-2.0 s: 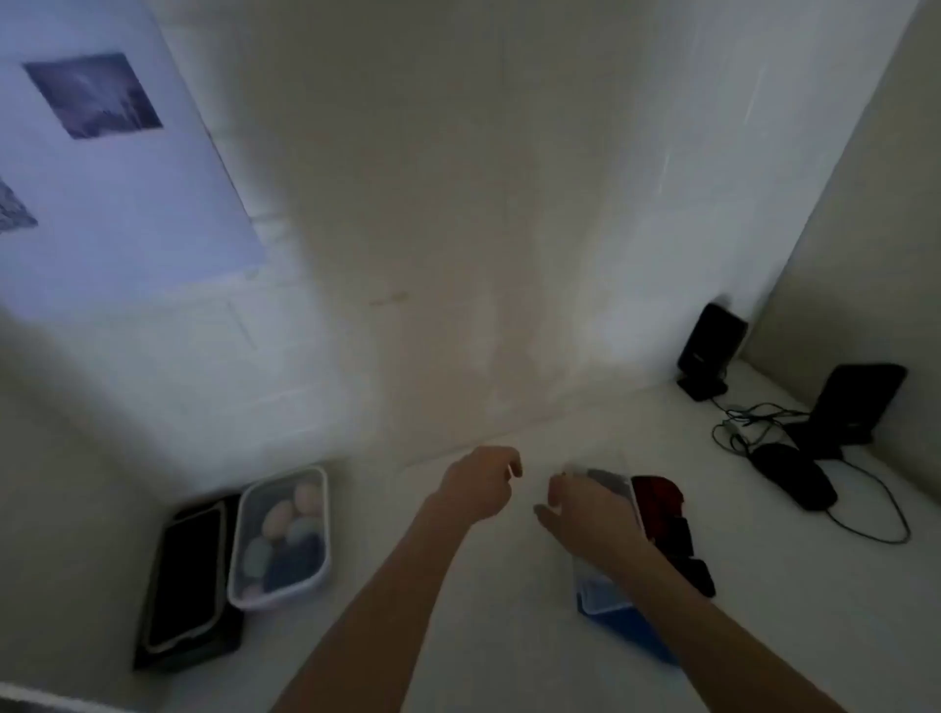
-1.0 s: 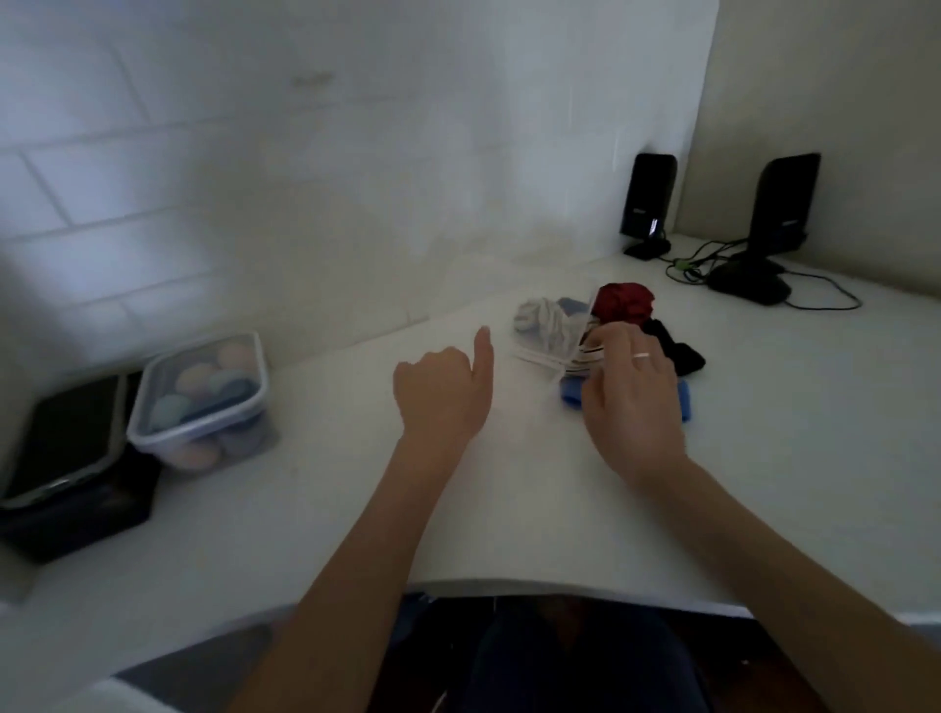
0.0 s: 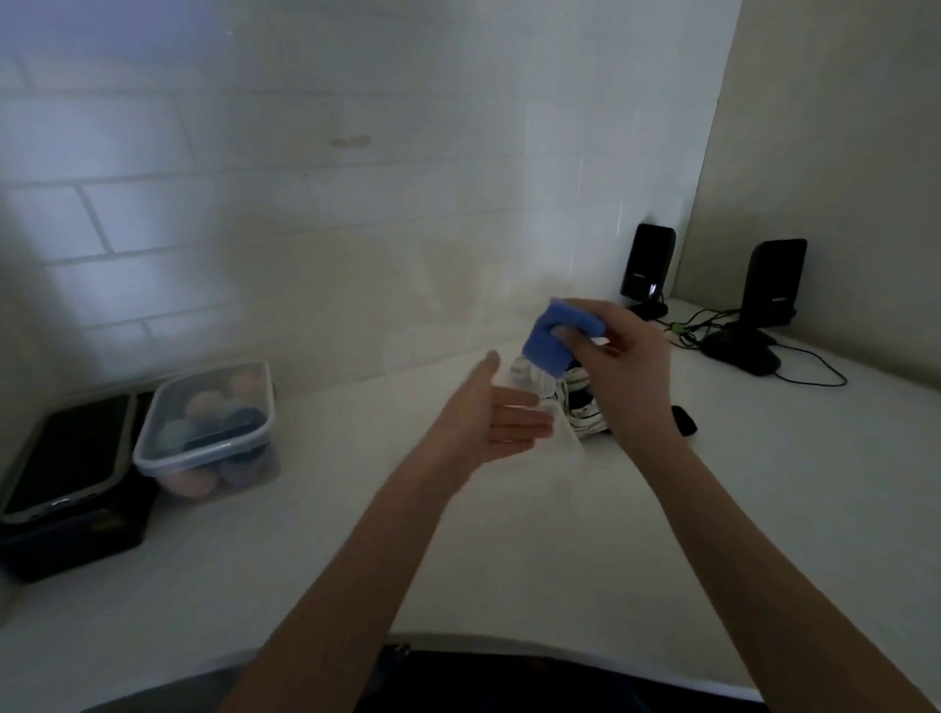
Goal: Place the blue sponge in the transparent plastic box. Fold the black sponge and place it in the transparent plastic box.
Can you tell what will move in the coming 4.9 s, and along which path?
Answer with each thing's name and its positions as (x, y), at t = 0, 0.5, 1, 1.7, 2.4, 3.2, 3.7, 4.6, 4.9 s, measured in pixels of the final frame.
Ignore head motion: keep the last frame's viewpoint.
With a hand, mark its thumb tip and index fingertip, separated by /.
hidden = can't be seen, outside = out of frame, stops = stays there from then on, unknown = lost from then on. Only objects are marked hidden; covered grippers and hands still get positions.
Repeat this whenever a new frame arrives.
blue sponge: (560, 335) (450, 370) (441, 359) (422, 368) (406, 464) (406, 473) (415, 468) stops
black sponge: (682, 422) (682, 422) (682, 422) (682, 422) (682, 422) (682, 422) (682, 422) (650, 419) (646, 379)
left hand: (502, 353)/(545, 410) (440, 388)/(456, 372) (430, 373)/(451, 356) (412, 354)/(411, 340) (384, 414)/(393, 422) (373, 417)/(388, 427) (397, 412)/(405, 420) (481, 374)/(485, 377) (575, 373)/(582, 352)
right hand: (565, 332)/(556, 300) (452, 372)/(455, 366) (434, 336)/(440, 343) (426, 358)/(446, 336) (413, 455)/(413, 449) (412, 462)/(396, 447) (411, 453)/(404, 438) (657, 411)/(685, 413) (659, 353)/(681, 328)

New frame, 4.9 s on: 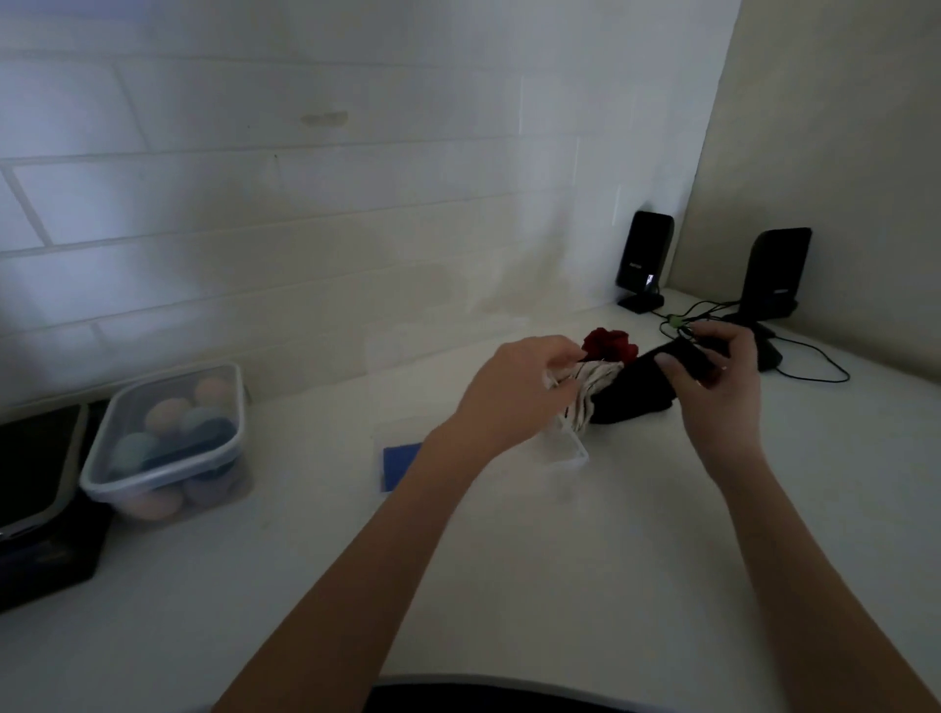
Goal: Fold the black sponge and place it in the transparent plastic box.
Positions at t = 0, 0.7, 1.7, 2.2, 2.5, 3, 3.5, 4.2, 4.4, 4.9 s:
black sponge: (651, 382) (639, 364) (662, 383) (638, 388) (511, 397) (445, 473) (442, 477) (441, 481) (439, 476) (440, 473)
left hand: (577, 378)/(584, 354) (642, 356)/(649, 363) (648, 398)/(676, 398) (617, 363)/(616, 388) (516, 395)/(508, 404) (424, 475)/(436, 450) (430, 469)/(437, 456) (439, 493)/(433, 465) (391, 441)/(428, 428) (412, 428)/(435, 425)
right hand: (666, 354)/(690, 327) (671, 384)/(654, 330) (658, 357)/(646, 349) (629, 356)/(643, 356) (518, 364)/(538, 345) (462, 460)/(444, 445) (442, 466)/(442, 456) (438, 477)/(437, 448) (450, 440)/(448, 425) (658, 390)/(694, 387)

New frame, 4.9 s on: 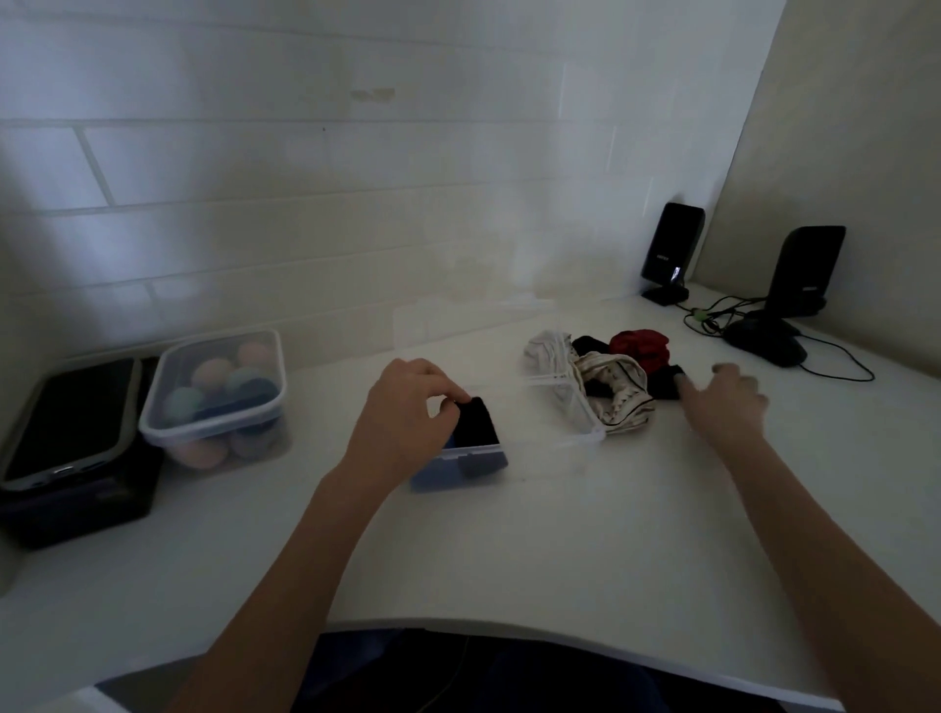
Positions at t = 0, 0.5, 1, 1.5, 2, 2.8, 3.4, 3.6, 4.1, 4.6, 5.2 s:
black sponge: (665, 382) (653, 334) (586, 310) (514, 340) (518, 336) (546, 365) (517, 433) (516, 438) (521, 446) (520, 449) (526, 431)
left hand: (445, 397)/(467, 396) (489, 408)/(499, 409) (551, 365)/(540, 318) (520, 329)/(527, 317) (518, 335)/(534, 333) (480, 360)/(482, 356) (486, 438)/(496, 430) (493, 468)/(497, 446) (503, 465)/(496, 436) (496, 459)/(508, 444) (439, 379)/(466, 371)
right hand: (682, 378)/(717, 377) (664, 339)/(675, 331) (603, 282)/(602, 267) (566, 321)/(552, 267) (520, 357)/(519, 352) (539, 322)/(561, 327) (510, 413)/(525, 394) (509, 417)/(513, 414) (501, 435)/(495, 428) (503, 431)/(497, 433) (665, 303)/(636, 289)

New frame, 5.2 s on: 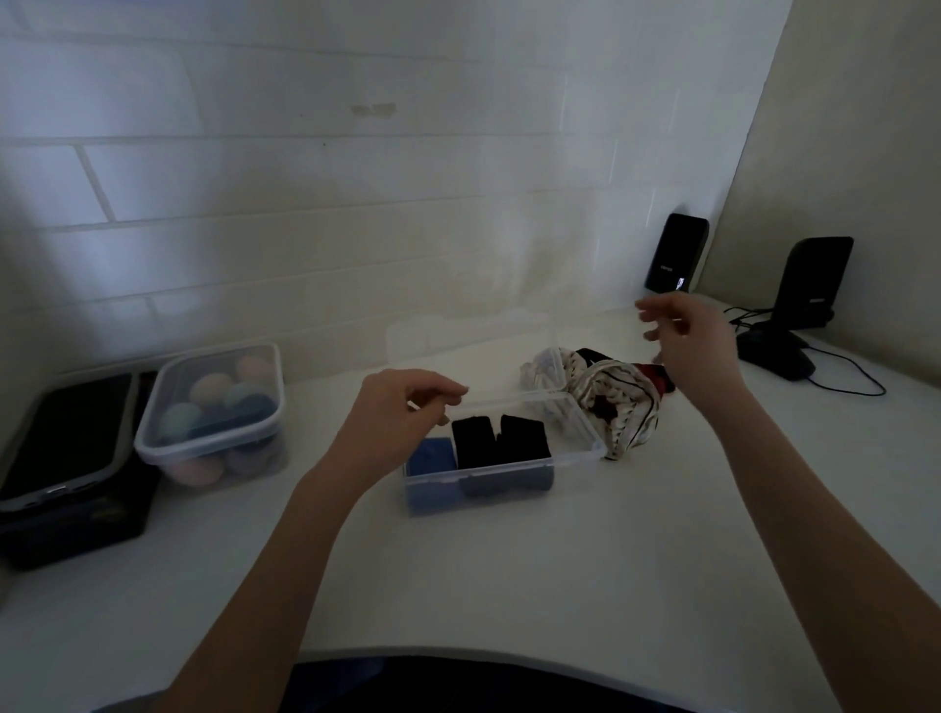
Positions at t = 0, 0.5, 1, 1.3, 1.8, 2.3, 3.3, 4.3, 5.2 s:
black sponge: (654, 376) (627, 371) (655, 356) (584, 309) (512, 352) (498, 356) (566, 360) (557, 453) (563, 465)
left hand: (438, 396)/(465, 387) (451, 398)/(477, 392) (483, 361)/(509, 352) (550, 329)/(558, 355) (508, 331)/(520, 340) (503, 330)/(513, 338) (518, 373)/(524, 356) (520, 457)/(536, 458) (489, 457)/(494, 448)
right hand: (668, 318)/(638, 303) (633, 393)/(642, 377) (679, 361)/(684, 343) (591, 334)/(621, 307) (524, 372)/(541, 353) (506, 404)/(497, 383) (571, 346)/(594, 331) (547, 447)/(535, 445) (506, 456)/(486, 430)

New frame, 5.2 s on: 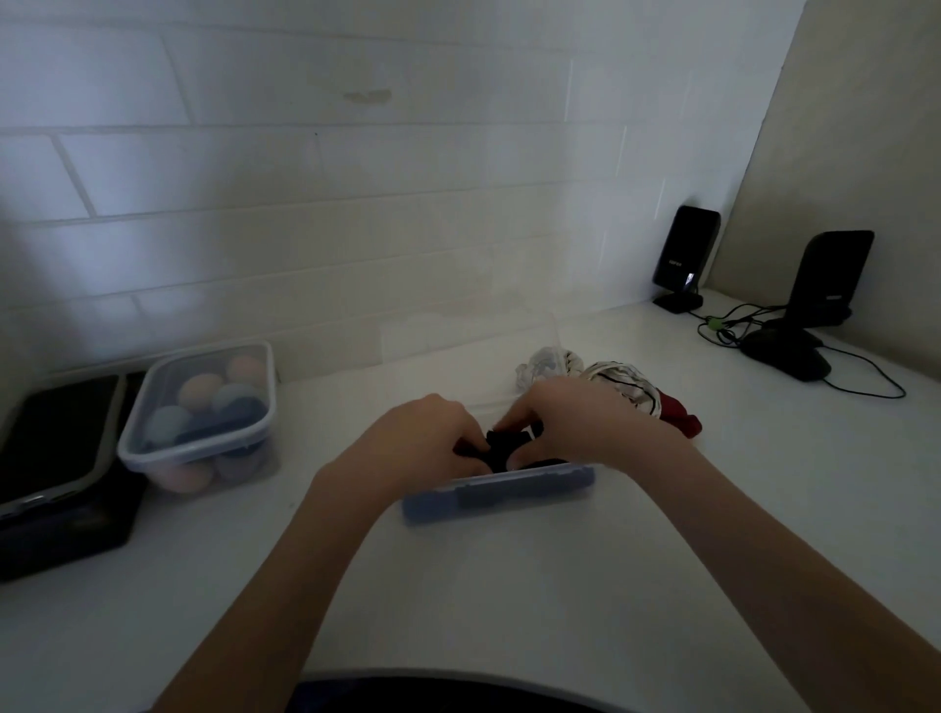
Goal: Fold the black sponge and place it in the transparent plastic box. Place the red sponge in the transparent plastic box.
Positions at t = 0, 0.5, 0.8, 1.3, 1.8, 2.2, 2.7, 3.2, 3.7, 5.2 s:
black sponge: (478, 473) (476, 473) (475, 473) (478, 473) (485, 472) (485, 478) (470, 499) stops
black sponge: (565, 478) (565, 478) (565, 478) (565, 478) (565, 458) (561, 459) (566, 470) stops
red fabric sponge: (676, 416) (676, 416) (676, 416) (676, 416) (676, 416) (676, 416) (668, 418) (661, 420) (684, 361) (464, 412)
left hand: (488, 464)/(494, 454) (482, 464)/(488, 456) (488, 465)/(491, 455) (477, 457)/(486, 452) (485, 459)/(509, 443) (486, 463)/(521, 457) (463, 411)/(473, 409) (448, 415)/(461, 406) (454, 413)/(467, 408) (454, 417)/(477, 385)
right hand: (506, 463)/(485, 434) (498, 473)/(483, 437) (504, 449)/(492, 440) (514, 462)/(492, 459) (547, 435)/(527, 424) (550, 450)/(526, 434) (614, 359)/(579, 359) (652, 428)/(646, 412) (681, 374)/(700, 368) (468, 399)/(485, 390)

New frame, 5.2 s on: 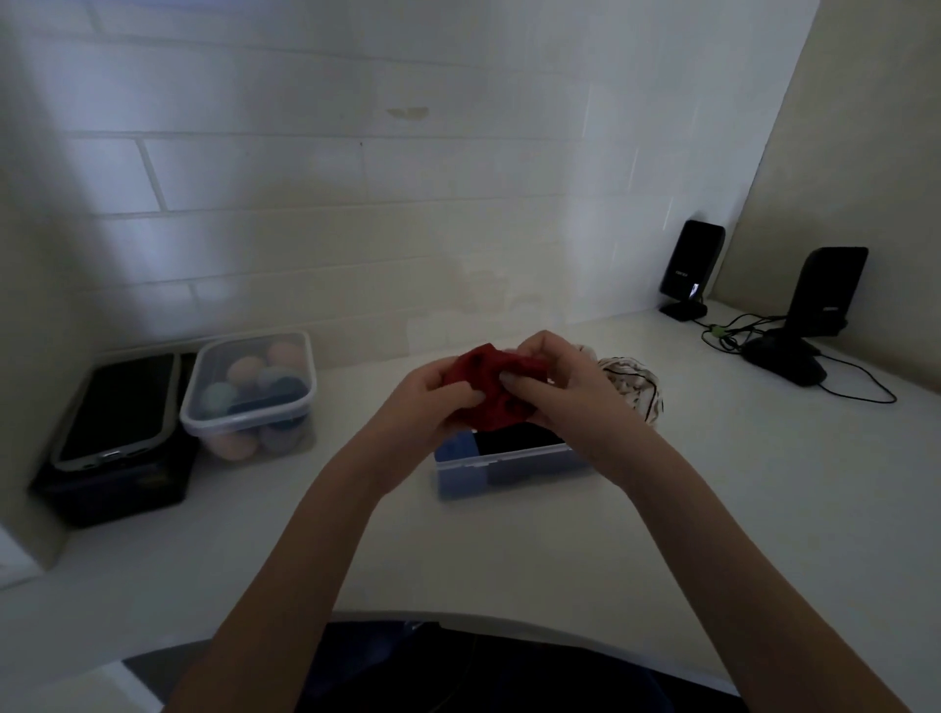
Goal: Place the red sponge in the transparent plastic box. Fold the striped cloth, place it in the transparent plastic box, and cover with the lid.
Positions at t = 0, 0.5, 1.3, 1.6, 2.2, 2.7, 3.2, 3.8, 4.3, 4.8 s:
red fabric sponge: (496, 387) (460, 435) (470, 441) (476, 443) (474, 439) (483, 442) stops
striped cloth: (622, 388) (622, 388) (622, 388) (622, 388) (622, 388) (620, 392) (695, 405) (694, 437) (690, 446) (679, 407)
left hand: (482, 397)/(503, 368) (435, 417)/(464, 401) (473, 431)/(464, 411) (482, 443)/(457, 443) (476, 425)/(471, 399) (429, 414)/(499, 364) (685, 369)/(683, 400) (731, 360)/(684, 319) (720, 419)/(701, 439) (660, 365)/(667, 382)
right hand: (496, 379)/(513, 370) (481, 434)/(456, 415) (467, 441)/(469, 434) (467, 451)/(477, 443) (580, 386)/(521, 364) (647, 384)/(632, 383) (722, 316)/(723, 359) (713, 403)/(714, 420) (697, 403)/(671, 367) (704, 387)/(670, 375)

